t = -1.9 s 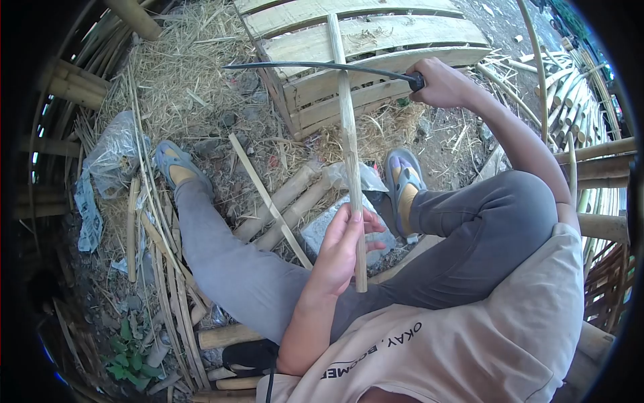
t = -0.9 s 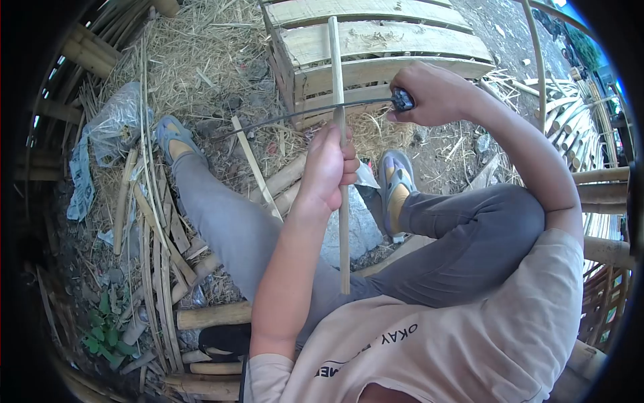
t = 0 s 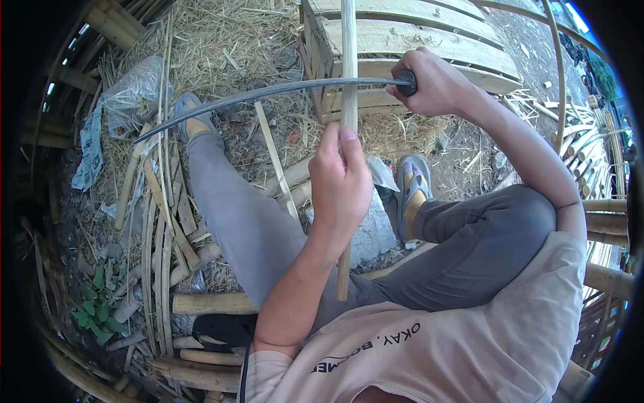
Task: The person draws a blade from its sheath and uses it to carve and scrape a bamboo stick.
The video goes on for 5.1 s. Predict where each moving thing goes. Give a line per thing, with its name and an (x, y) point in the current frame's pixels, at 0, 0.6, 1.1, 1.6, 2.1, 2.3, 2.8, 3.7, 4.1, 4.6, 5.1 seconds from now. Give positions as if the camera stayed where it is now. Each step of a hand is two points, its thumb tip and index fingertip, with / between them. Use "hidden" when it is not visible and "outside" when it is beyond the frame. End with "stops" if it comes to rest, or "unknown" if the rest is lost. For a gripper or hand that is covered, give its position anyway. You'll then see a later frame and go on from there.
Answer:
dark machete: (292, 86) (285, 93) (298, 75) (280, 98) (314, 9) (321, 25) (283, 58) (315, 71) (316, 68) (345, 23) outside
pale bamboo stick: (348, 136) (347, 124) (337, 127) (339, 123) (357, 130) (359, 131) (332, 121) (359, 134) (361, 118) (358, 135) (353, 133)
left hand: (347, 130)/(355, 149) (342, 121)/(356, 143) (335, 122)/(352, 144) (328, 115)/(346, 133) (359, 137)/(366, 159) (362, 133)/(370, 155) (352, 116)/(356, 127) (374, 137)/(371, 151) (372, 140)/(373, 152) (365, 137)/(368, 156) (352, 130)/(362, 156)
right hand: (392, 89)/(408, 83) (398, 86)/(398, 80) (415, 67)/(407, 58) (388, 90)/(396, 85) (427, 45)/(424, 42) (424, 54)/(430, 53) (388, 73)/(415, 71) (424, 80)/(430, 76) (431, 64)/(427, 56) (450, 47)/(444, 36) (466, 26)/(462, 19)

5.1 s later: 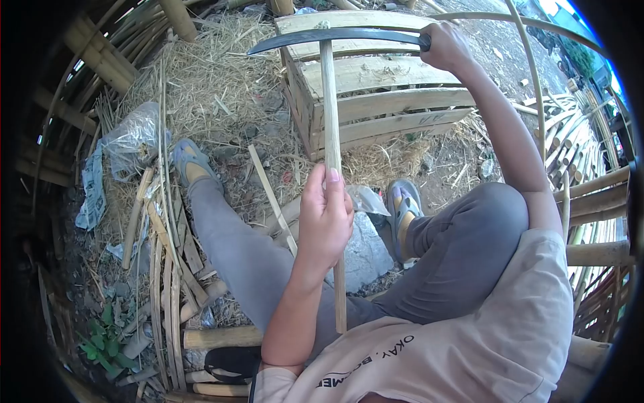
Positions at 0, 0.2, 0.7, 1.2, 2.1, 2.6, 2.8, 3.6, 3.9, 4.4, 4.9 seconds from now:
dark machete: (344, 33) (471, 25) (336, 24) (292, 123) (321, 94) (326, 84) (387, 36) (345, 38) (297, 84) (292, 124) (299, 117)
pale bamboo stick: (333, 169) (330, 171) (324, 168) (334, 154) (352, 174) (356, 163) (367, 170) (339, 167) (323, 166) (320, 167) (339, 168)
left hand: (331, 168)/(343, 188) (331, 179)/(341, 195) (329, 171)/(339, 177) (343, 162)/(342, 170) (356, 166)/(355, 174) (362, 170)/(359, 177) (372, 180)/(369, 187) (331, 152)/(349, 163) (314, 155)/(332, 164) (308, 153)/(330, 165) (338, 162)/(353, 185)
right hand: (428, 50)/(424, 43) (470, 30)/(476, 31) (393, 67)/(418, 73) (386, 112)/(393, 102) (397, 108)/(410, 102) (417, 96)/(416, 91) (439, 75)/(437, 71) (382, 100)/(415, 104) (377, 127)/(403, 120) (374, 141)/(398, 127) (401, 115)/(398, 109)

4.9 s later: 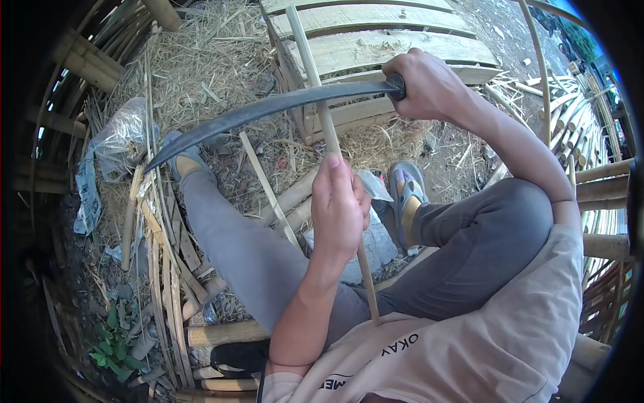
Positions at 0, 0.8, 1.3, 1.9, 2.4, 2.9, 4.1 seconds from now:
dark machete: (287, 101) (300, 150) (324, 54) (302, 70) (282, 92) (319, 46) (302, 57)
pale bamboo stick: (334, 159) (342, 153) (361, 165) (350, 164) (339, 154) (348, 160) (350, 164)
left hand: (333, 153)/(352, 178) (360, 154)/(357, 156) (379, 172)/(378, 188) (364, 170)/(366, 186) (354, 159)/(357, 180) (357, 163)/(363, 186) (341, 154)/(359, 183)
right hand: (405, 94)/(400, 88) (402, 111)/(396, 97) (429, 69)/(427, 61) (411, 69)/(406, 60) (407, 84)/(398, 75) (427, 67)/(423, 63) (404, 75)/(411, 69)

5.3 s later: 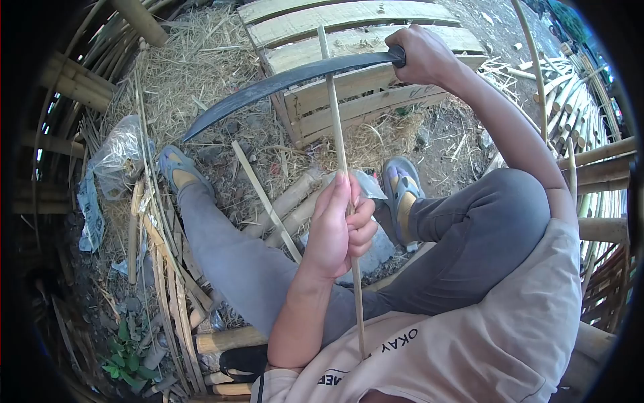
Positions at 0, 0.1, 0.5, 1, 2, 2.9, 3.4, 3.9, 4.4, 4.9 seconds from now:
dark machete: (302, 73) (306, 55) (415, 5) (262, 136) (294, 54) (286, 73) (294, 130) (296, 137) (309, 81) (280, 143)
pale bamboo stick: (345, 186) (344, 188) (329, 165) (313, 176) (340, 175) (333, 185) (339, 195) stops
left hand: (338, 170)/(354, 199) (338, 171)/(354, 199) (317, 167)/(336, 201) (298, 156)/(321, 182) (330, 172)/(353, 203) (314, 160)/(338, 185) (325, 165)/(343, 185) (324, 167)/(344, 188) (329, 174)/(350, 195) (329, 171)/(349, 190)
right hand: (405, 64)/(398, 56) (404, 57)/(396, 49) (420, 32)/(431, 33) (377, 99)/(371, 87) (407, 50)/(399, 37) (368, 104)/(393, 99) (380, 118)/(381, 111) (387, 116)/(382, 111) (394, 96)/(396, 94) (366, 130)/(375, 116)

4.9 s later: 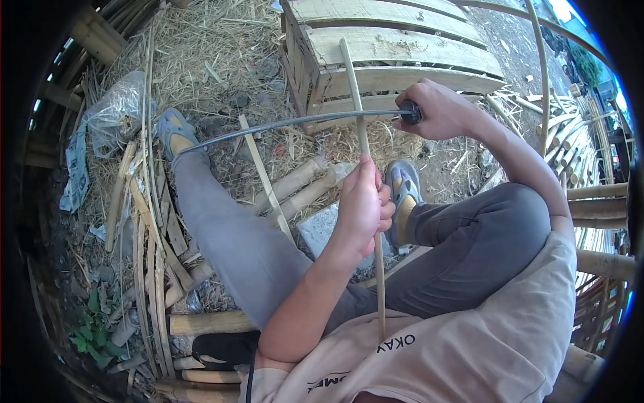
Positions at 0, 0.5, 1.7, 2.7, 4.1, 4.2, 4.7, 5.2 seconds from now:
dark machete: (307, 120) (303, 127) (302, 128) (335, 113) (318, 133) (320, 132) (333, 89) (308, 93)
pale bamboo stick: (368, 184) (365, 178) (360, 162) (369, 182) (368, 151) (370, 150) (371, 167) (371, 154)
left hand: (360, 156)/(378, 179) (358, 151)/(374, 175) (355, 149)/(372, 174) (369, 158)/(379, 189) (379, 158)/(385, 171) (382, 162)/(384, 171) (376, 149)/(380, 178) (368, 139)/(382, 165)
right hand: (398, 125)/(407, 113) (406, 114)/(400, 104) (399, 117)/(417, 109) (437, 111)/(433, 106) (422, 100)/(426, 95) (425, 97)/(428, 91) (432, 97)/(435, 91) (428, 79)/(424, 72)

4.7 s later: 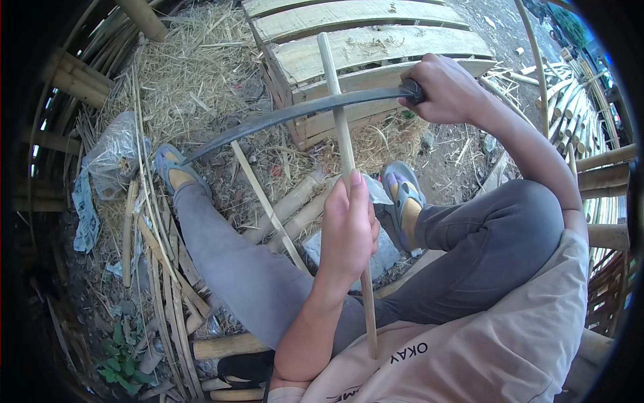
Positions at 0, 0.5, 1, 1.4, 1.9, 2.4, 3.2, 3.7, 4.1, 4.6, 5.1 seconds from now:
dark machete: (307, 108) (282, 117) (337, 7) outside (286, 153) (310, 118) (295, 146) (291, 135) (310, 57) (288, 142) (295, 93)
pale bamboo stick: (352, 189) (348, 177) (362, 186) (331, 172) (320, 184) (339, 172) (354, 174) (344, 168) (352, 170) (348, 187) (346, 191)
left hand: (354, 170)/(364, 199) (343, 161)/(361, 188) (354, 178)/(384, 205) (314, 176)/(356, 199) (321, 179)/(343, 201) (357, 181)/(363, 200) (375, 165)/(370, 189) (386, 182)/(363, 196) (392, 190)/(366, 203) (381, 180)/(361, 194) (378, 192)/(365, 208)
right hand: (413, 96)/(416, 89) (405, 78)/(400, 70) (420, 56)/(427, 45) (383, 48)/(415, 61) (395, 111)/(398, 99) (424, 89)/(419, 79) (406, 108)/(402, 100) (411, 92)/(394, 80) (431, 67)/(417, 56) (398, 112)/(392, 103) (403, 102)/(409, 96)

